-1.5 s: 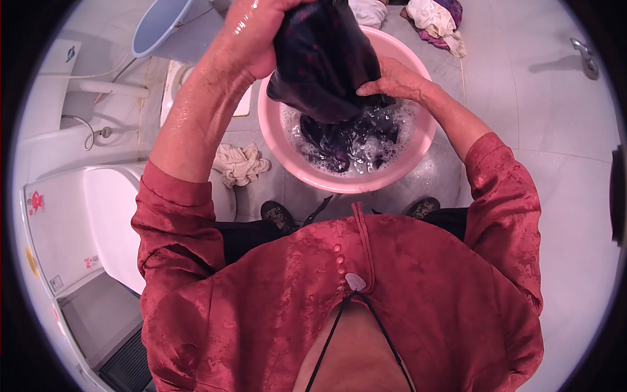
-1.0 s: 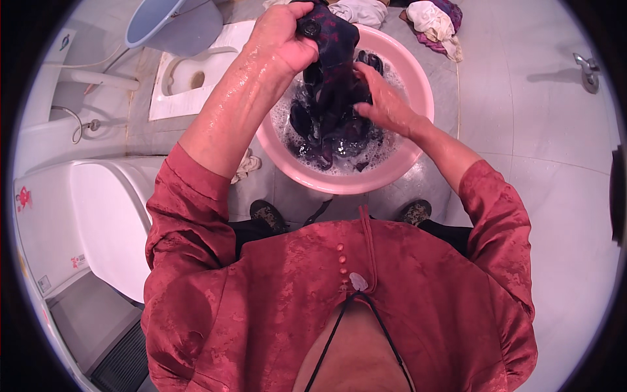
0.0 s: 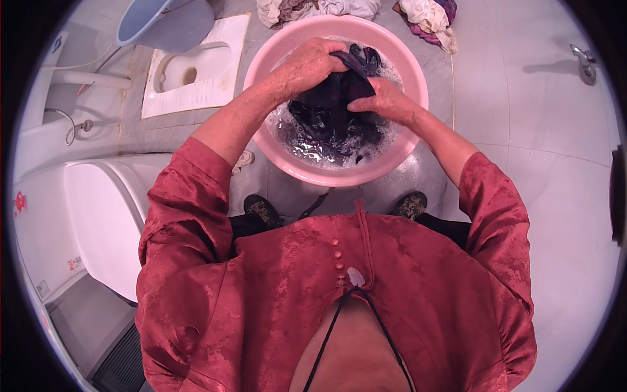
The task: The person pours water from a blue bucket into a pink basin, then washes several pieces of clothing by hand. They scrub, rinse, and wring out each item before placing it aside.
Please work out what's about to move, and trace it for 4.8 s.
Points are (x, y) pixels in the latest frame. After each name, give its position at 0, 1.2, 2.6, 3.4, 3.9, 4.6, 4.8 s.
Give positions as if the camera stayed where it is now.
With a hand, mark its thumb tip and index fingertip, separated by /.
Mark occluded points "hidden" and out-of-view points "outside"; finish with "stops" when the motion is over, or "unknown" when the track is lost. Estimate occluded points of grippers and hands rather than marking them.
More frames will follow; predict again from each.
dark navy and purple patterned garment: (335, 100) (331, 58) (362, 70) (362, 98) (367, 99) (363, 94) (349, 119)
left hand: (342, 66)/(343, 67) outside (317, 70)/(378, 107) (358, 84)/(377, 84) (380, 127)/(396, 127) (330, 78)/(361, 84) (332, 96)/(359, 97)
right hand: (351, 104)/(345, 96) (384, 101)/(394, 70) (371, 66)/(367, 42) (391, 106)/(372, 113) (368, 70)/(354, 72) (372, 76)/(364, 73) (365, 91)/(358, 89)

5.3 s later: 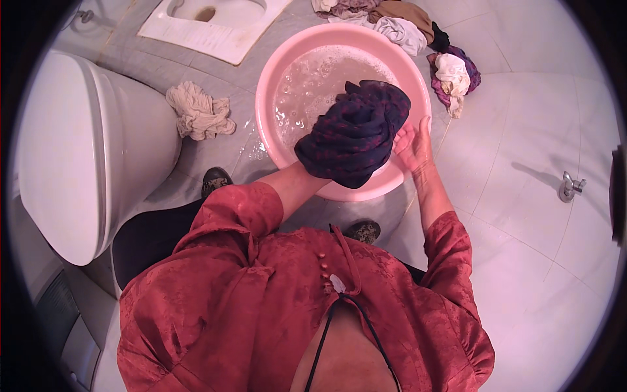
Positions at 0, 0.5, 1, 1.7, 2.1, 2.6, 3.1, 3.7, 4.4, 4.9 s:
dark navy and purple patterned garment: (353, 135) (360, 143) (365, 155) (330, 148) (340, 162) (340, 164) (319, 159) (322, 178) (392, 148) (384, 145)
left hand: (367, 130)/(386, 140) (367, 156)/(382, 160) (383, 149)/(394, 150) (353, 152)/(365, 152) (358, 158)/(370, 159) (345, 142)/(355, 144) (334, 134)/(344, 136) (358, 118)/(360, 120) (356, 122)/(371, 122) (360, 119)/(361, 107)
right hand: (414, 116)/(388, 116) (420, 99)/(400, 93) (369, 107)/(370, 100) (414, 88)/(386, 90) (394, 101)/(390, 96) (362, 132)/(361, 122) (361, 98)/(359, 97) (337, 171)/(326, 149) (423, 129)/(436, 113) (400, 110)/(398, 109)

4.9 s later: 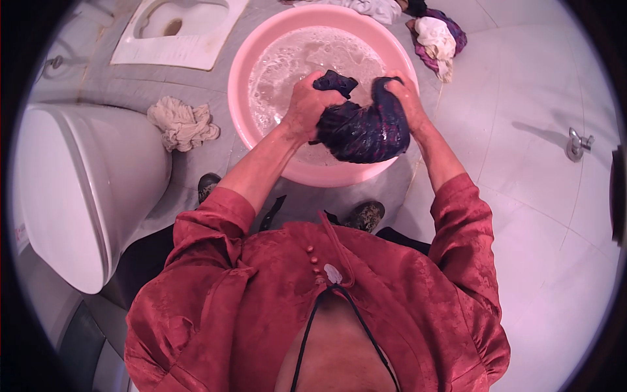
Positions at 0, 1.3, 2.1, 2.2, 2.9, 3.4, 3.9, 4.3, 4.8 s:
dark navy and purple patterned garment: (362, 125) (450, 103) (435, 98) stops
white shirt with blue trim: (374, 8) (374, 8) (371, 5) outside (375, 39) (337, 102) (336, 107) (327, 80) (316, 97)
left hand: (342, 100)/(342, 86) (337, 102)/(327, 71) (295, 128)/(288, 123) (293, 128)/(287, 123) (299, 40)/(314, 57) (310, 83)/(307, 77) (309, 118)/(304, 69) (291, 139)/(313, 92) (296, 129)/(294, 123)
right hand: (387, 84)/(385, 83) (464, 89)/(477, 85) (388, 7)/(394, 5) outside (373, 101)/(389, 91) (363, 158)/(364, 143) (376, 113)/(381, 88) (325, 146)/(321, 109) (323, 118)/(328, 103)

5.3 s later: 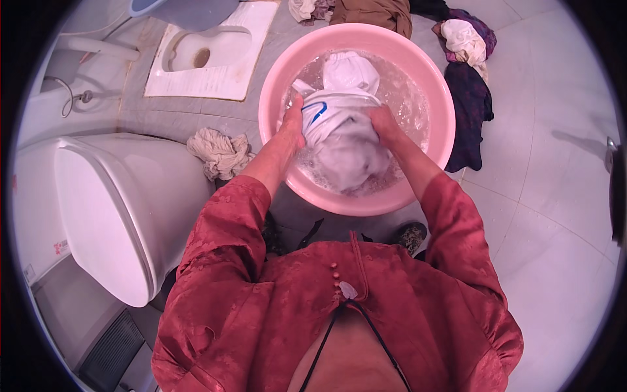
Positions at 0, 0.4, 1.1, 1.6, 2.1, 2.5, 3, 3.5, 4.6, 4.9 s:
white shirt with blue trim: (342, 125) (350, 135) (380, 130) (359, 115) (354, 119) (357, 121) (355, 129) (366, 135) (359, 137) (355, 139)
left hand: (301, 91)/(319, 102) (322, 97)/(348, 110) (353, 131)/(356, 116) (337, 173)/(346, 121) (336, 138)/(332, 119) (352, 117)/(332, 101) (318, 97)/(349, 109) (344, 111)/(358, 116) (336, 153)/(341, 144) (345, 130)/(341, 124)
right hand: (360, 117)/(355, 116) (358, 156)/(353, 133) (419, 112)/(416, 95) (357, 165)/(354, 125) (352, 119)/(359, 102) (362, 108)/(361, 104) (374, 122)/(358, 115) (389, 112)/(376, 105) (357, 159)/(358, 148) (363, 124)/(367, 122)

